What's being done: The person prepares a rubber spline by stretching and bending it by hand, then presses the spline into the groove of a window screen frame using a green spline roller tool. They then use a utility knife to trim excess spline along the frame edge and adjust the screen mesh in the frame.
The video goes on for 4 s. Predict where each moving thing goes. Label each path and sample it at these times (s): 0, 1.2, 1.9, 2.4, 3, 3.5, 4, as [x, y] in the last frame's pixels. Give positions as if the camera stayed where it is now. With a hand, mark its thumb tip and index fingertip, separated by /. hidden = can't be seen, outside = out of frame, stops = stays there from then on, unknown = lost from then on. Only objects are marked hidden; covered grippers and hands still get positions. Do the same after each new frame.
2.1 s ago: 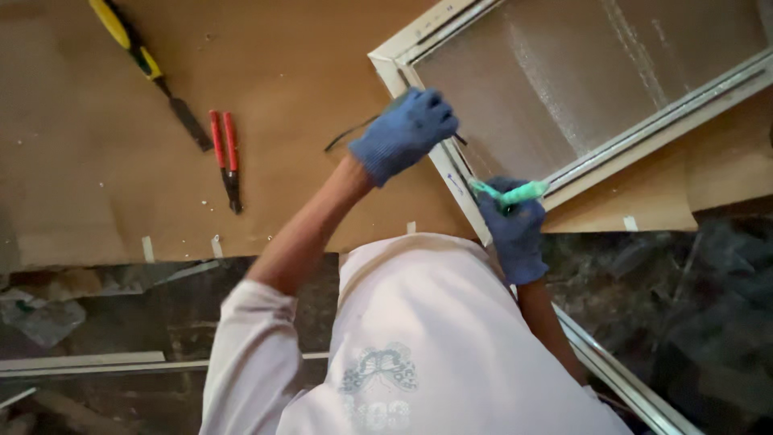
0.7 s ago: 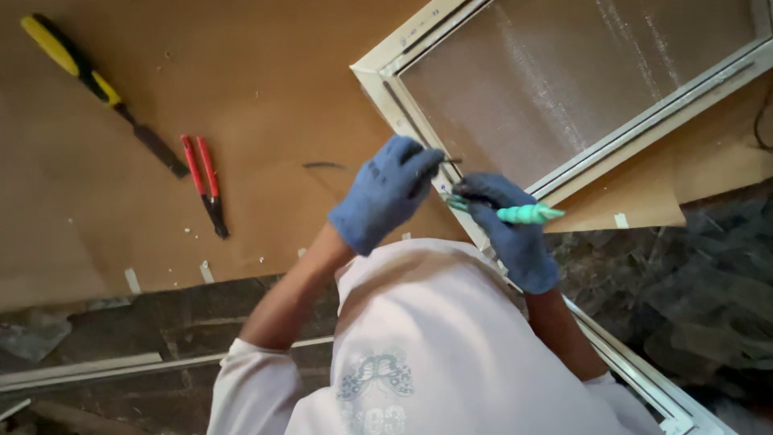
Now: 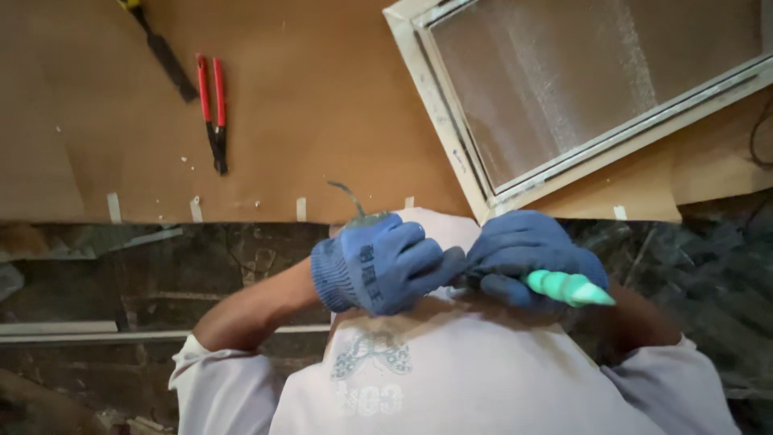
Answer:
green spline roller: [543, 283] [553, 308] [518, 173] [492, 186] [492, 184] [490, 170] [489, 160]
black rubber spline: [368, 224] [376, 232] [403, 76] [397, 79] [392, 88] [392, 92] [399, 69]
left hand: [424, 280]/[455, 257] [421, 283]/[451, 259] [458, 132]/[456, 129] [453, 133]/[455, 129] [456, 140]/[452, 134] [455, 143]/[455, 136] [449, 88]/[445, 89]
right hand: [486, 277]/[482, 271] [494, 289]/[496, 281] [511, 156]/[500, 153] [473, 174]/[483, 158] [468, 161]/[474, 153] [465, 155]/[473, 150] [464, 146]/[471, 148]

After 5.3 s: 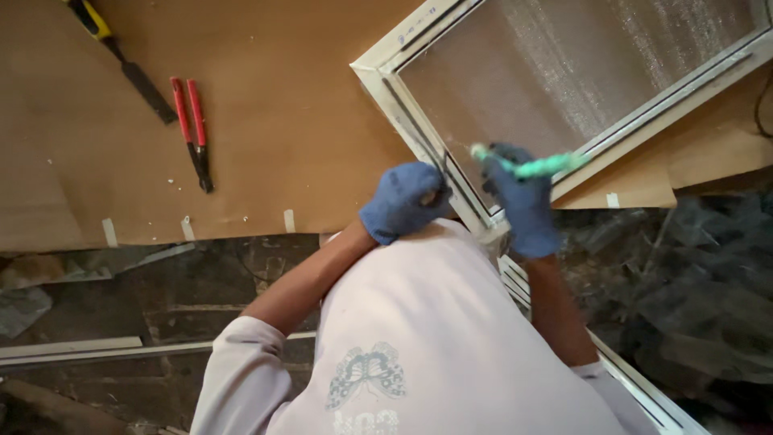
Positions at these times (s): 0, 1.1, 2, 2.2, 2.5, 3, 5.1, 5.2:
green spline roller: [529, 167] [531, 187] [446, 151] [435, 145] [433, 146] [569, 101] [330, 162] [330, 162]
black rubber spline: [432, 163] [414, 172] [259, 107] [257, 101] [258, 98] [244, 91] [261, 202] [263, 203]
yellow and black handled chisel: [106, 39] [106, 39] [106, 39] [106, 39] [106, 39] [106, 39] hidden [284, 154]
white window screen frame: [570, 75] [484, 65] [498, 33] [497, 36] [502, 27] [501, 26] [542, 83] [542, 83]
left hand: [442, 185]/[432, 183] [403, 203]/[405, 220] [298, 103]/[296, 109] [301, 108]/[300, 115] [304, 108]/[302, 117] [288, 96]/[290, 104] [301, 200]/[299, 189] [301, 200]/[301, 187]
right hand: [481, 161]/[487, 149] [495, 180]/[498, 172] [416, 162]/[427, 151] [410, 155]/[420, 149] [404, 153]/[413, 147] [532, 87]/[539, 81] unknown

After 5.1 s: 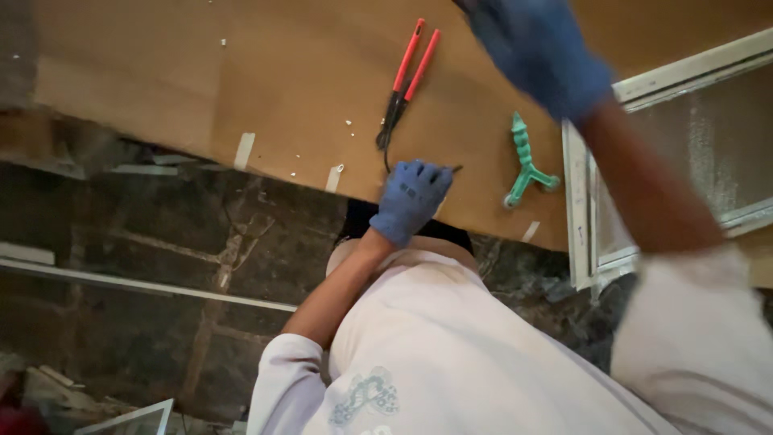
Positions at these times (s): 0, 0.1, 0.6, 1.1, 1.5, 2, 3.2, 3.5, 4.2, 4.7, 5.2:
green spline roller: [527, 163] [527, 163] [527, 163] [527, 163] [527, 163] [527, 163] [638, 284] [625, 271] [611, 268] [606, 261] [594, 240]
black rubber spline: [395, 174] [396, 175] [394, 183] [398, 186] [395, 188] [389, 173] [543, 186] [533, 163] [527, 164] [525, 166] [527, 171]
yellow and black handled chisel: hidden [528, 152] [497, 256] [494, 248] [501, 216] [500, 97] [457, 83] stops
left hand: [440, 188]/[444, 176] [439, 187]/[447, 175] [440, 198]/[451, 179] [446, 202]/[452, 183] [444, 202]/[449, 180] [446, 192]/[445, 176] [568, 213]/[572, 212] [554, 204]/[552, 203] [556, 213]/[554, 214] [553, 215]/[554, 215] [556, 220]/[565, 224]

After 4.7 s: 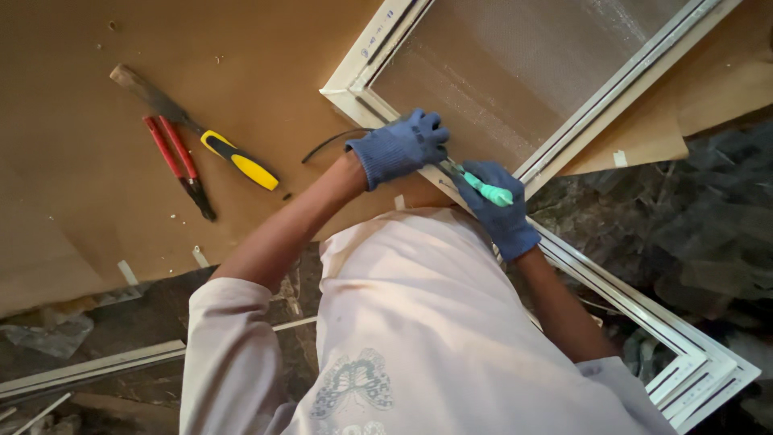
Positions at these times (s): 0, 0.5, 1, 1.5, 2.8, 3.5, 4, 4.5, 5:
green spline roller: [483, 188] [467, 172] [482, 179] [468, 164] [469, 166] [456, 157] [456, 150] [446, 132] [453, 144]
black rubber spline: [372, 130] [362, 128] [355, 128] [370, 129] [368, 118] [371, 96] [371, 98] [366, 101] [362, 146]
left hand: [430, 159]/[434, 157] [428, 167]/[439, 165] [432, 145]/[442, 131] [332, 110]/[345, 123] [341, 57]/[328, 65] [357, 45]/[349, 38] [355, 41]/[346, 35] [349, 32]/[341, 27] [372, 143]/[359, 137]
right hand: [458, 180]/[463, 169] [451, 174]/[460, 165] [455, 172]/[460, 164] [443, 162]/[454, 159] [444, 163]/[454, 160] [433, 158]/[439, 152] [432, 152]/[441, 153] [416, 134]/[427, 135] [424, 140]/[431, 138]

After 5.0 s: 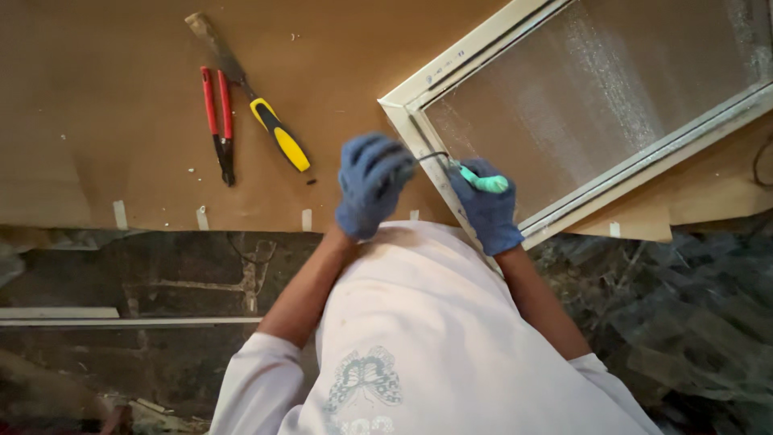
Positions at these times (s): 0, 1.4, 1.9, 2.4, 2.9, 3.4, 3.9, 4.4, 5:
green spline roller: [481, 181] [500, 148] [493, 141] [474, 120] [479, 135] [490, 105] [485, 171] stops
black rubber spline: [429, 156] [437, 169] [433, 168] [438, 166] [426, 153] [426, 153] [438, 126] stops
white window screen frame: [592, 103] [592, 103] [592, 103] [592, 103] [592, 103] [600, 84] stops
left hand: [413, 159]/[406, 150] [427, 223]/[426, 222] [437, 198]/[430, 198] [447, 195]/[439, 195] [396, 119]/[391, 108] [397, 82]/[395, 74] [407, 42]/[409, 45] [427, 79]/[400, 72] [408, 71]/[407, 69]
right hand: [453, 171]/[459, 171] [460, 156]/[467, 156] [457, 157]/[469, 158] [447, 138]/[461, 145] [446, 146]/[458, 146] [450, 113]/[454, 112] [462, 167]/[468, 162] [456, 163]/[464, 160] [460, 163]/[465, 166]

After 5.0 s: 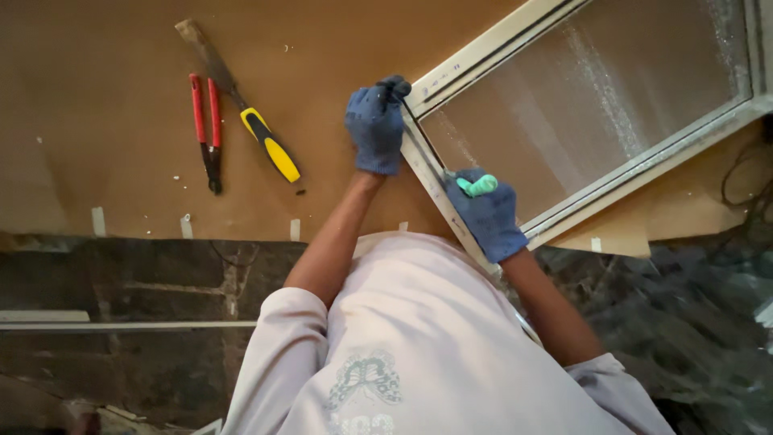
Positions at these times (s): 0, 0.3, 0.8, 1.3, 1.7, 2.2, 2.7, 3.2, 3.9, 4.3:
green spline roller: [475, 186] [464, 171] [425, 104] [437, 128] [458, 154] [539, 273] [556, 277] [460, 244] [339, 232] [339, 232]
black rubber spline: [428, 141] [428, 142] [418, 128] [417, 124] [422, 133] [429, 143] [428, 140] [423, 126] [423, 126] [417, 114]
yellow and black handled chisel: [246, 111] [246, 111] [246, 111] [246, 111] [246, 111] [246, 111] [246, 111] [246, 111] [368, 150] [458, 201]
white window screen frame: [582, 109] [582, 109] [582, 109] [582, 109] [582, 109] [582, 109] [586, 95] stops
left hand: [401, 86]/[400, 83] [403, 86]/[403, 80] [404, 89]/[408, 85] [419, 71]/[409, 74] [417, 57]/[402, 70] [421, 43]/[403, 62] [418, 46]/[405, 47] [350, 96]/[332, 83] [382, 183]/[378, 153] [405, 77]/[384, 52]
right hand: [450, 178]/[454, 181] [452, 182]/[456, 183] [423, 138]/[434, 145] [421, 134]/[432, 137] [434, 150]/[443, 155] [502, 235]/[507, 230] [513, 227]/[516, 224] [442, 198]/[449, 189] [377, 169]/[374, 149] [461, 210]/[460, 182]

